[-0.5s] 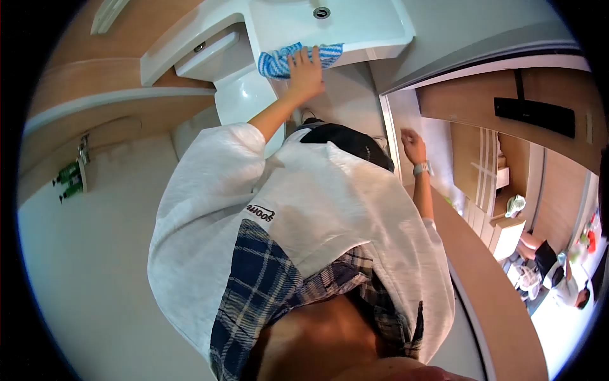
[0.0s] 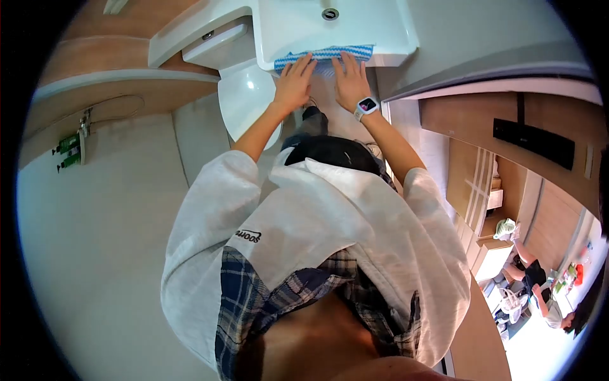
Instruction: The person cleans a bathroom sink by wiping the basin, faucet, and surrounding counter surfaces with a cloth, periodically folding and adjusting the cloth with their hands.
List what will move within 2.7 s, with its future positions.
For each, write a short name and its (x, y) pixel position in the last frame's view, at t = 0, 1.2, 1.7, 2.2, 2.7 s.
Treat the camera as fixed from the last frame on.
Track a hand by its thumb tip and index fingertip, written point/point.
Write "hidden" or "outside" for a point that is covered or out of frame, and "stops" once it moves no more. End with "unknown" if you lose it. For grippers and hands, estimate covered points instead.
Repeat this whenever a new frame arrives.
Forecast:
blue and white striped cloth: (324, 58) (330, 53) (332, 51) (313, 61) (304, 59)
left hand: (309, 85)/(317, 60) (329, 57)/(319, 44) (326, 53)/(325, 53) (293, 78)/(295, 55) (276, 99)/(273, 76)
right hand: (342, 82)/(337, 60) (332, 61)/(341, 51) (336, 50)/(349, 43) (347, 74)/(341, 46) (311, 68)/(312, 53)

